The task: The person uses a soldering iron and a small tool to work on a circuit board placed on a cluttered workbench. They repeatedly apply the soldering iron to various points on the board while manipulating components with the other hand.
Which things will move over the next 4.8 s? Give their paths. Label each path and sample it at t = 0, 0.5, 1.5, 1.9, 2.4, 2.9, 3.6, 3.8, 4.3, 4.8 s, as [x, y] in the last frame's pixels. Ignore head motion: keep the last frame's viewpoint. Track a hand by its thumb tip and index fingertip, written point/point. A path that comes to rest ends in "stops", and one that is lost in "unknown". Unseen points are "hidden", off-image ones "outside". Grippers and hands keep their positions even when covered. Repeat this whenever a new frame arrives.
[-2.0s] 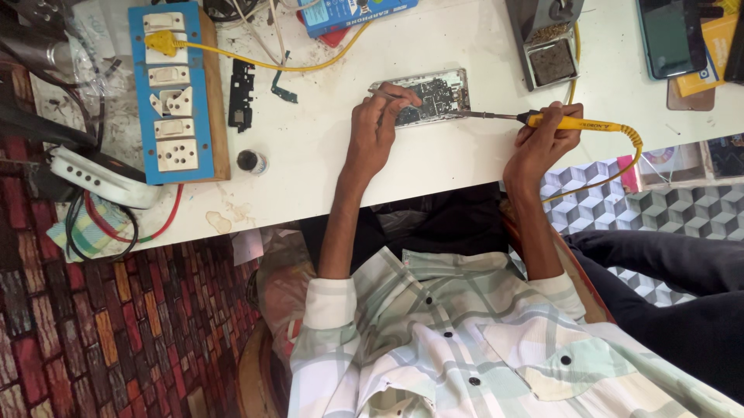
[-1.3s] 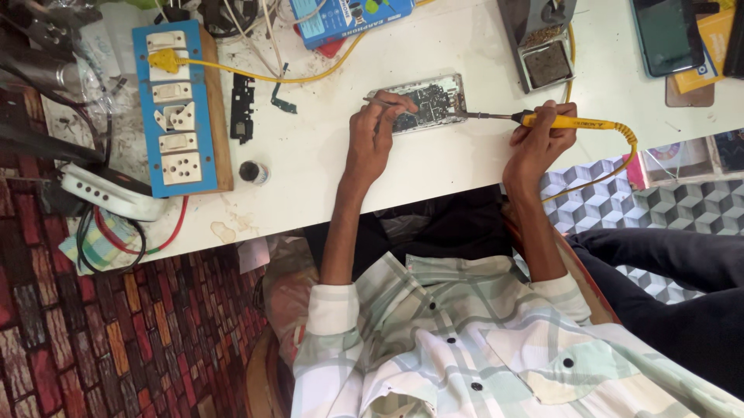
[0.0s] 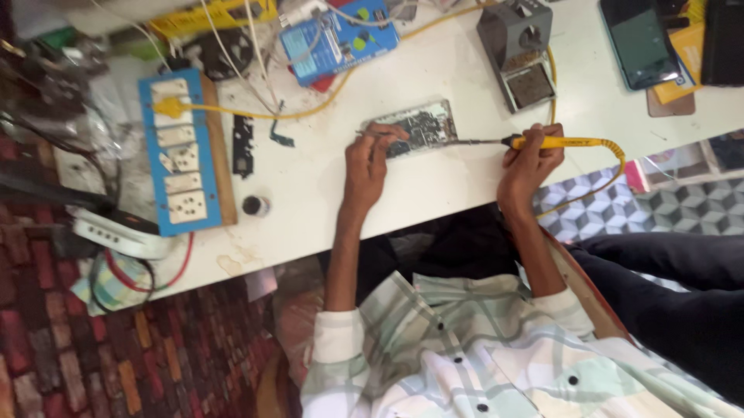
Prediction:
right hand: [537, 123]/[531, 137] [537, 123]/[532, 137] [544, 120]/[532, 135] [543, 122]/[532, 134] [546, 122]/[532, 137] [545, 123]/[533, 138] [552, 129]/[543, 142] [550, 129]/[542, 141] [547, 128]/[540, 143] [541, 130]/[536, 146]

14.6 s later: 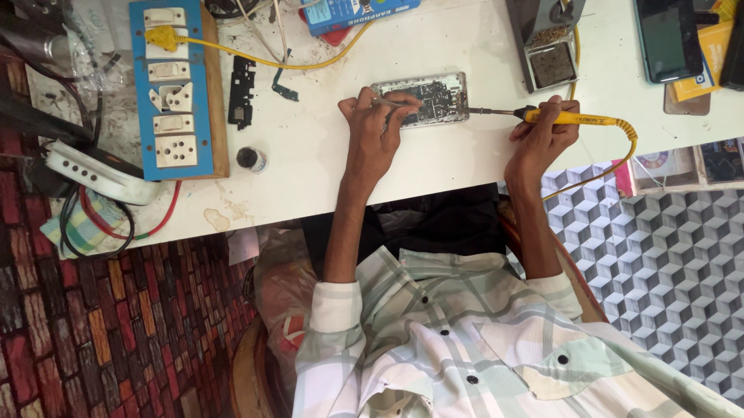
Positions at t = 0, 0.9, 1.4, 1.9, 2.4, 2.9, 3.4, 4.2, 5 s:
right hand: [558, 97]/[545, 115] [559, 96]/[547, 112] [557, 94]/[541, 113] [557, 97]/[545, 114] [554, 92]/[541, 110] [556, 96]/[544, 112] [556, 96]/[546, 112] [569, 92]/[556, 104] [555, 93]/[540, 106]

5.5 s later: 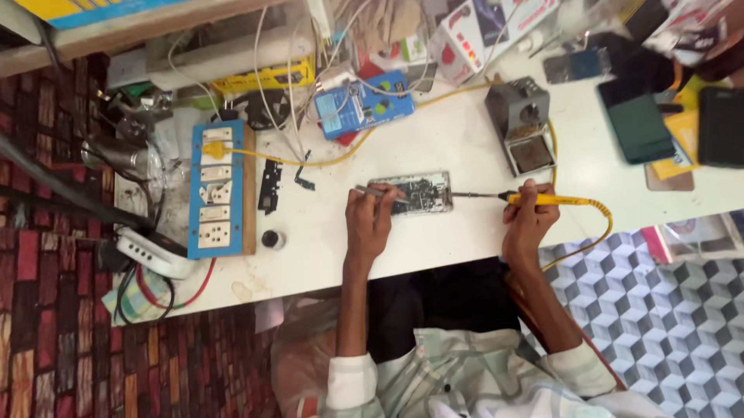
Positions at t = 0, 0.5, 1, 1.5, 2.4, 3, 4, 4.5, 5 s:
yellow soldering iron: [529, 199] [525, 207] [527, 208] [527, 208] [529, 208] [540, 206] [551, 215] [540, 209] [535, 206]
left hand: [392, 191]/[396, 196] [381, 192]/[389, 189] [387, 201]/[394, 197] [389, 197]/[397, 191] [395, 200]/[401, 199] [394, 199]/[400, 202] [397, 199]/[404, 206] [395, 198]/[402, 204] [397, 200]/[408, 207]
right hand: [531, 183]/[524, 197] [528, 189]/[524, 205] [529, 189]/[526, 203] [536, 188]/[530, 204] [537, 195]/[535, 202] [547, 202]/[543, 202] [564, 200]/[551, 228] [548, 196]/[541, 205] [541, 197]/[536, 200]

